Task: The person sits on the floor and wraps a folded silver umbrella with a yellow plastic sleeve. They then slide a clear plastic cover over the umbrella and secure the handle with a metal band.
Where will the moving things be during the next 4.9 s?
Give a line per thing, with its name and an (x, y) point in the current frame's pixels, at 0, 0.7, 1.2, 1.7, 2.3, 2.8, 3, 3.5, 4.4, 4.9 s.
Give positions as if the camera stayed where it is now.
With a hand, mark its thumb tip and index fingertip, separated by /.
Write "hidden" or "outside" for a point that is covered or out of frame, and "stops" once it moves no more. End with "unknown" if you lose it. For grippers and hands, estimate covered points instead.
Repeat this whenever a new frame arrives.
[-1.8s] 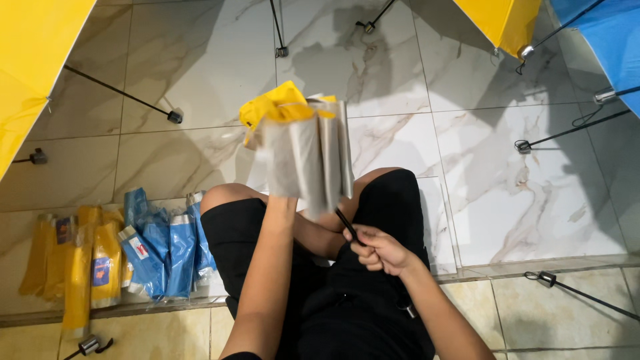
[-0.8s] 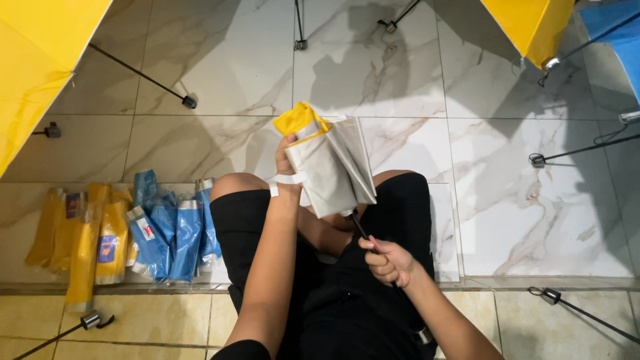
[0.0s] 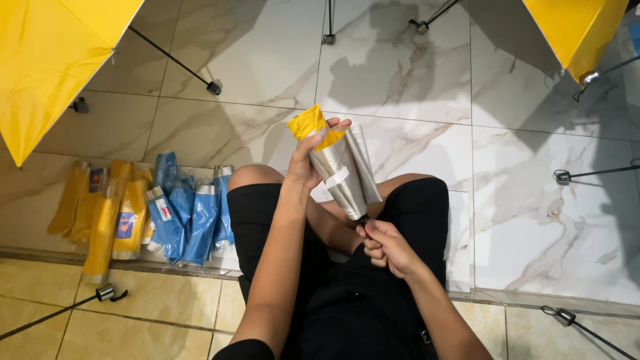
folded silver and yellow umbrella: (340, 168) (331, 159) (304, 168) (311, 172) (322, 169) (322, 180) (318, 187) (323, 188) (323, 176) (321, 177)
left hand: (319, 137)/(337, 119) (305, 127)/(270, 120) (276, 140)/(242, 131) (291, 143)/(257, 123) (307, 126)/(277, 116) (319, 153)/(284, 110) (306, 167)/(287, 120) (313, 168)/(289, 123) (320, 155)/(291, 120) (326, 144)/(300, 116)
right hand: (367, 223)/(365, 234) (363, 192)/(367, 185) (343, 210)/(344, 189) (339, 195)/(343, 201) (327, 207)/(348, 179) (352, 197)/(333, 210) (362, 172)/(322, 194) (352, 151)/(347, 158) (330, 168)/(330, 164) (325, 179)/(327, 182)

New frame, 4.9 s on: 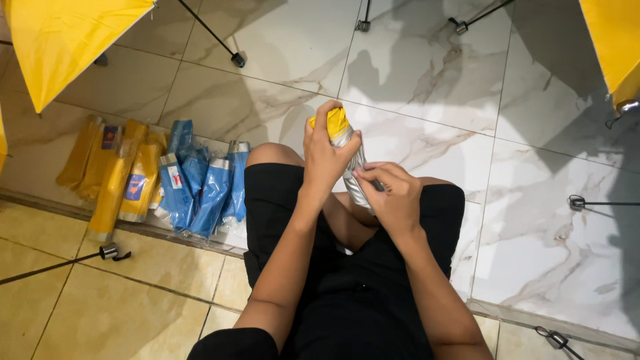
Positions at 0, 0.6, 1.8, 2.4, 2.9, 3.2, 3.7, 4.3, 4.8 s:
folded silver and yellow umbrella: (352, 168) (346, 163) (362, 147) (363, 160) (370, 163) (379, 159) (376, 158) stops
left hand: (362, 135)/(340, 102) (354, 135)/(335, 102) (342, 138)/(330, 137) (339, 164)/(333, 156) (340, 168)/(339, 166) (337, 162)/(335, 161) (344, 155)/(342, 145) (344, 162)/(338, 160) (341, 159)/(332, 149)
right hand: (356, 171)/(358, 174) (349, 184)/(347, 183) (390, 179)/(391, 176) (393, 184)/(402, 163) (398, 180)/(410, 168) (412, 180)/(422, 165) (404, 181)/(420, 161) (402, 181)/(407, 176) (404, 181)/(408, 178)

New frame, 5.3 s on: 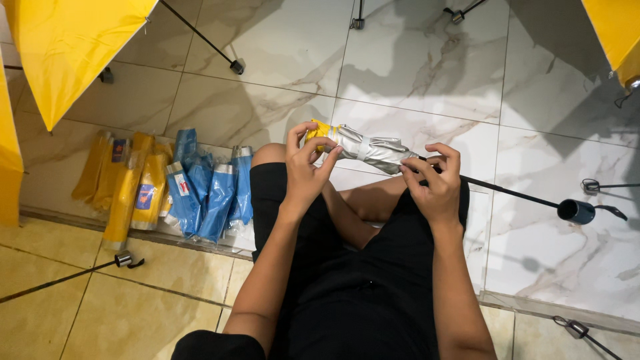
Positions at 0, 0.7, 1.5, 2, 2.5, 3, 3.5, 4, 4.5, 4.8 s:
folded silver and yellow umbrella: (367, 150) (367, 152) (366, 159) (364, 159) (361, 160) (362, 161) (359, 166) stops
left hand: (342, 149)/(333, 145) (335, 151)/(330, 154) (339, 158)/(333, 157) (340, 163)/(331, 160) (335, 168)/(325, 165) (332, 166)/(326, 167) (334, 159)/(325, 154) (328, 157)/(326, 156) (329, 160)/(327, 158) (334, 164)/(328, 165)
right hand: (405, 163)/(407, 161) (404, 168)/(405, 169) (392, 169)/(396, 168) (394, 172)/(398, 166) (392, 171)/(395, 173) (389, 186)/(395, 159) (389, 181)/(388, 170) (391, 176)/(388, 172) (391, 180)/(388, 173) (395, 182)/(389, 177)

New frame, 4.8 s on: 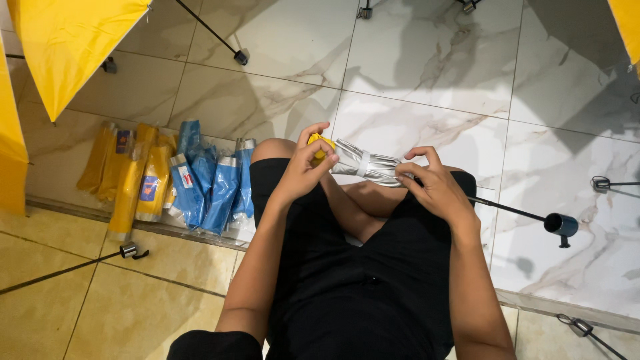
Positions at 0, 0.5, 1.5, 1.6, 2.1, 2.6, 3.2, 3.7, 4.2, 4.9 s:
left hand: (339, 159)/(333, 160) (340, 159)/(330, 161) (336, 148)/(333, 138) (336, 144)/(335, 139) (341, 147)/(337, 142) (344, 148)/(334, 144) (343, 147)/(336, 144) (343, 148)/(338, 143) (338, 150)/(334, 152) (335, 151)/(333, 141)
right hand: (401, 178)/(395, 172) (398, 183)/(394, 177) (399, 167)/(403, 165) stops

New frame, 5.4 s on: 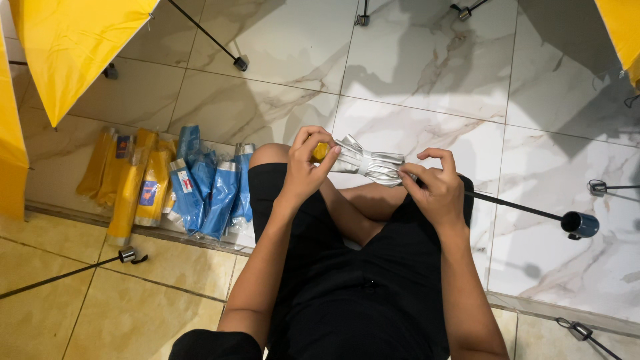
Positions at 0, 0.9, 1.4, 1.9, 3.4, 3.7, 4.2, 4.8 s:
folded silver and yellow umbrella: (367, 163) (370, 162) (372, 162) (370, 164) (365, 172) (362, 155) (349, 160) (354, 161)
left hand: (337, 147)/(334, 145) (339, 150)/(339, 146) (338, 154)/(336, 156) (338, 157)/(335, 145) (343, 170)/(340, 160) (338, 142)/(290, 135) (350, 139)/(330, 131) (354, 146)/(337, 131)
right hand: (403, 169)/(405, 168) (410, 169)/(411, 170) (410, 173)/(414, 173) (406, 175)/(409, 168) (396, 188)/(411, 192) (389, 177)/(409, 171) (349, 174)/(356, 160) (378, 142)/(378, 144)

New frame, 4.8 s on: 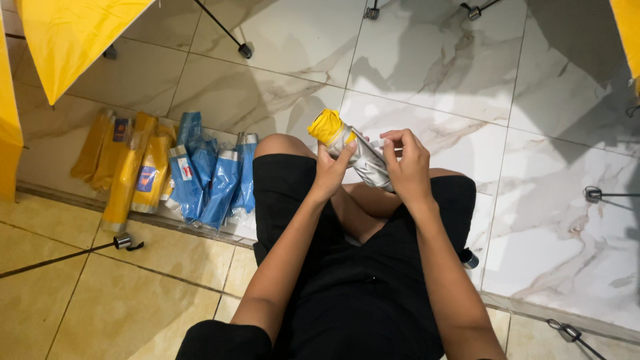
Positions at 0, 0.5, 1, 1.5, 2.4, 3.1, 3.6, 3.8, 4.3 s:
folded silver and yellow umbrella: (361, 157) (358, 159) (362, 157) (361, 158) (362, 162) (339, 154) (330, 151) (330, 159) (335, 155)
left hand: (362, 142)/(344, 126) (348, 138)/(340, 133) (367, 153)/(341, 126) (358, 150)/(341, 129) (359, 143)/(337, 126) (325, 130)/(294, 127) (318, 120)/(318, 112) (312, 125)/(314, 121) (323, 112)/(313, 105)
right hand: (388, 139)/(387, 141) (370, 155)/(364, 149) (375, 155)/(370, 139) (366, 168)/(377, 132) (372, 146)/(370, 139) (388, 201)/(397, 198) (387, 201)/(374, 206) (381, 213)/(381, 223) (376, 196)/(370, 206)

